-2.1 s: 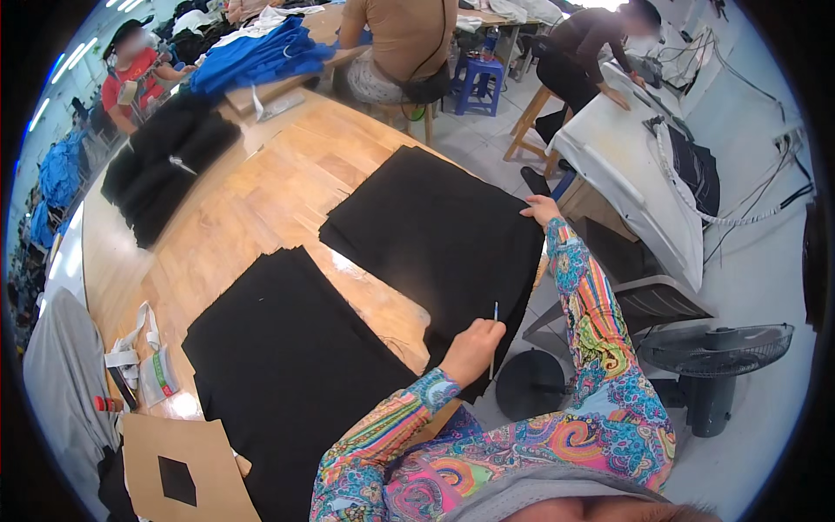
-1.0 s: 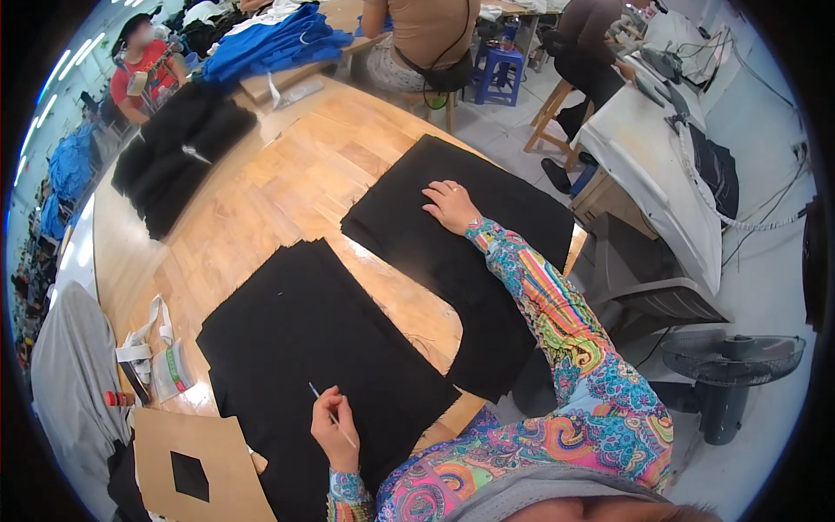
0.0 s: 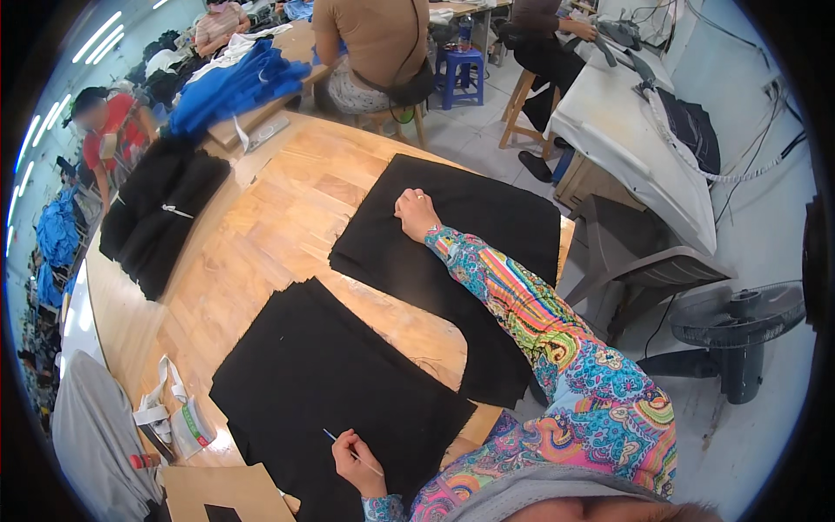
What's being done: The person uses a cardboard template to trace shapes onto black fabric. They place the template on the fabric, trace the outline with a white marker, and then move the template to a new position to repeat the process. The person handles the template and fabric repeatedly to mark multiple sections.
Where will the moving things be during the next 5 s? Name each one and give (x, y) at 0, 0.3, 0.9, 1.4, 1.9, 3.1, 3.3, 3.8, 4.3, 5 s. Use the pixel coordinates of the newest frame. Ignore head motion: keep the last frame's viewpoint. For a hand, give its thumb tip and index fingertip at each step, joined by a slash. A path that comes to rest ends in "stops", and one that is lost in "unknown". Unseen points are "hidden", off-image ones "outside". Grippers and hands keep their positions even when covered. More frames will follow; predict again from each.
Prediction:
brown cardboard template with pocket cutout: (241, 496) (241, 496) (241, 496) (241, 496) (241, 496) (241, 496) (241, 496) (241, 496) outside outside
white marking pen with blue tip: (351, 452) (351, 451) (349, 451) (346, 448) (351, 447) outside outside (330, 513) hidden hidden
black fabric panel: (459, 238) (458, 238) (470, 241) (459, 251) (465, 248) (476, 254) stops
left hand: (353, 439)/(353, 438) (353, 437)/(353, 437) (352, 436)/(352, 435) (348, 435)/(349, 434) (351, 433)/(352, 432) (345, 520)/(342, 520) outside (338, 506)/(328, 505) outside outside
right hand: (397, 215)/(399, 212) (394, 215)/(396, 212) (396, 228)/(398, 218) (538, 209)/(550, 207) (550, 210)/(557, 200) (432, 441)/(415, 434) (432, 440)/(421, 433) (424, 472)/(396, 453) (373, 472)/(347, 440) (319, 480)/(298, 448)

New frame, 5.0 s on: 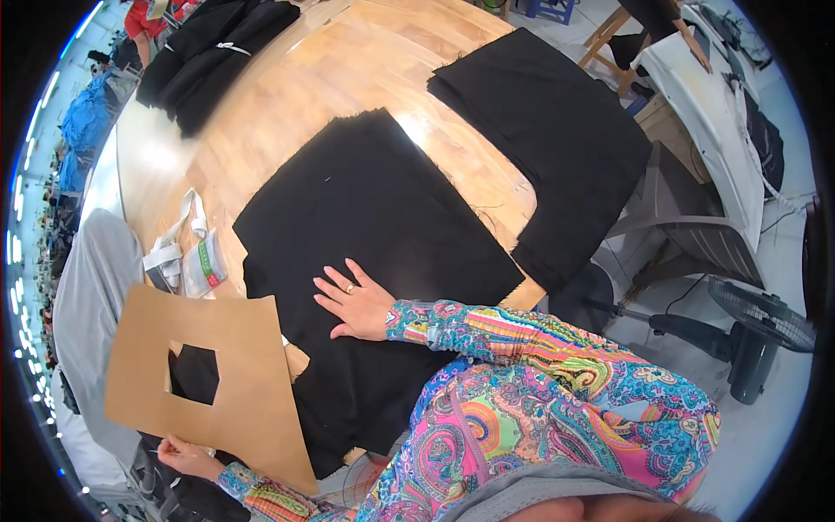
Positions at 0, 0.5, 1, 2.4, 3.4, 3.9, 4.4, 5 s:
brown cardboard template with pocket cutout: (232, 385) (222, 269) (399, 293) (396, 276) stops
left hand: (166, 438)/(166, 443) (119, 422)/(114, 419) (272, 294)/(269, 297) (348, 149)/(344, 135) (343, 148)/(341, 143) stops
right hand: (331, 336)/(316, 294) (370, 290)/(371, 217) (465, 266)/(454, 228) (466, 259)/(456, 232) (487, 300)/(484, 315) (490, 298)/(486, 310) (493, 297)/(485, 309) (497, 288)/(493, 301)

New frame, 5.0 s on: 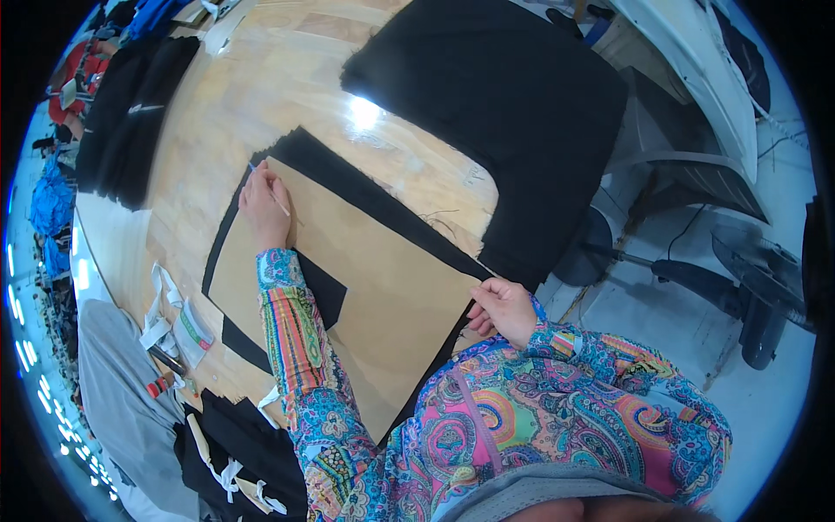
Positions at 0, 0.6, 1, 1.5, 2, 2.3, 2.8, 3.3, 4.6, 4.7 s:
white marking pen with blue tip: (271, 192) (275, 192) (274, 193) (277, 199) (278, 195) (279, 193) (276, 192) (269, 270) (256, 315) (257, 315)
left hand: (274, 180)/(271, 174) (277, 180)/(271, 169) (275, 182)/(270, 174) (277, 180)/(269, 171) (277, 178)/(271, 170) (276, 178)/(270, 172) (275, 176)/(269, 169) (278, 253)/(281, 245) (264, 302)/(262, 299) (264, 302)/(263, 298)
right hand: (473, 289)/(472, 302) (478, 285)/(479, 297) (480, 283)/(482, 296) (481, 284)/(483, 296) (482, 285)/(482, 296) (480, 290)/(476, 272) (349, 237)/(327, 221) (347, 236)/(315, 226) stops

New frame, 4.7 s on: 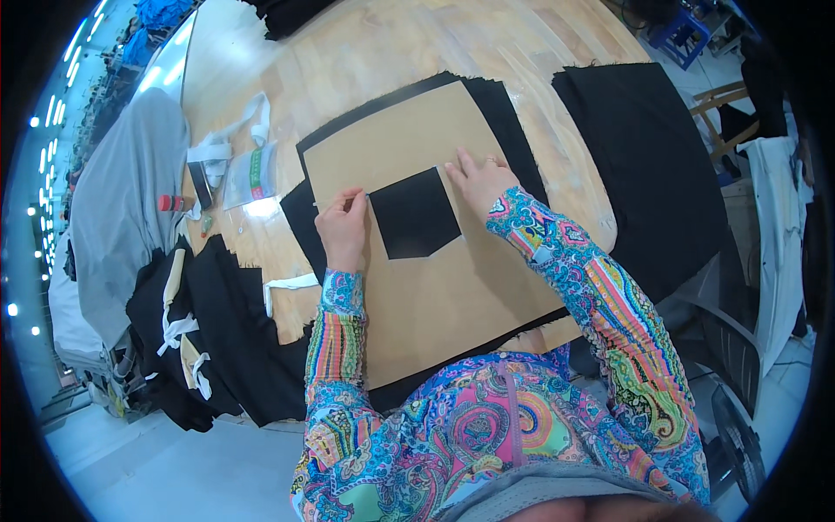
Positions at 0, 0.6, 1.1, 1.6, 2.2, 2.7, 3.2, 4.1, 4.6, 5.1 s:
white marking pen with blue tip: (342, 200) (343, 200) (344, 201) (362, 252) (397, 265) (400, 264) (366, 266) (426, 248) (402, 265) (408, 168)
left hand: (360, 193)/(358, 189) (361, 193)/(359, 190) (358, 194)/(357, 191) (378, 245)/(375, 242) (407, 260)/(408, 254) (417, 257)/(415, 252) (388, 258)/(387, 252) (443, 245)/(443, 240) (420, 258)/(419, 254) (426, 167)/(423, 164)

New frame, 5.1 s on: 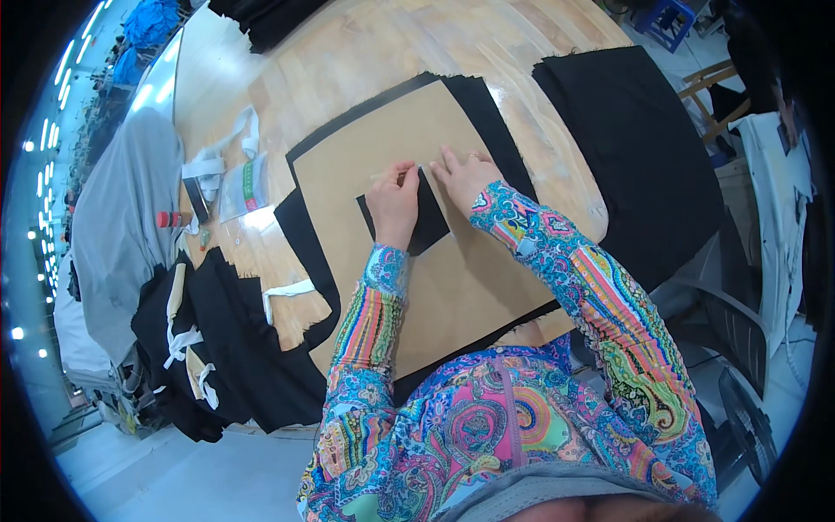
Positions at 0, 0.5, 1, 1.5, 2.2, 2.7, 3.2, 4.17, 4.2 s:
brown cardboard template with pocket cutout: (438, 257) (438, 258) (453, 262) (433, 253) (406, 250) (281, 317) stops
white marking pen with blue tip: (394, 171) (396, 163) (425, 234) (330, 286) (295, 309) (226, 376) (428, 328) (524, 219) (542, 235)
black fabric panel: (425, 219) (425, 219) (425, 219) (425, 219) (425, 219) (413, 260) (375, 272) (667, 37) (656, 50)
left hand: (411, 168)/(409, 166) (415, 166)/(410, 164) (447, 232)/(445, 227) (341, 271)/(331, 270) (299, 284)/(298, 292) (222, 357)/(219, 359) (437, 336)/(432, 326) (522, 186)/(551, 180) (548, 212)/(580, 210)
right hand: (460, 186)/(436, 163) (458, 185)/(433, 163) (459, 190)/(430, 164) (485, 207)/(475, 170) (532, 275)/(541, 249) (541, 280)/(549, 269) (557, 254)/(565, 247) unknown

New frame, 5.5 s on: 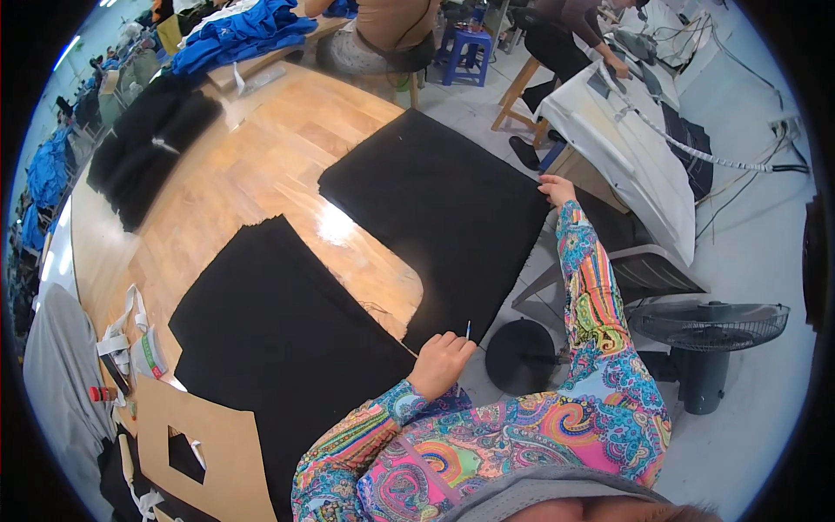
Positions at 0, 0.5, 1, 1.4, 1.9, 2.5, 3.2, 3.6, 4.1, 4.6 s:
brown cardboard template with pocket cutout: (218, 463) (218, 463) (218, 463) (218, 463) (218, 463) (220, 458) (224, 455) (197, 463) (205, 426) (288, 392)
white marking pen with blue tip: (463, 352) (463, 356) (459, 360) (252, 457) (255, 486) (233, 490) (211, 465) (173, 474) (175, 463) (280, 385)
black fabric panel: (450, 215) (450, 216) (443, 212) (433, 220) stops
left hand: (461, 356)/(467, 351) (460, 359)/(466, 354) (467, 365)/(463, 355) (261, 442)/(252, 442) (269, 477)/(249, 474) (234, 475)/(216, 476) (207, 453)/(201, 462) (174, 463)/(172, 476) (177, 427)/(172, 442) (283, 367)/(272, 375)
right hand: (539, 188)/(539, 177) (543, 192)/(543, 182) (541, 178)/(544, 167) (398, 315)/(388, 307) (370, 412)/(358, 406) (338, 447)/(327, 437) (304, 460)/(276, 425) (288, 467)/(274, 444) (302, 488)/(276, 471) (396, 381)/(385, 375)

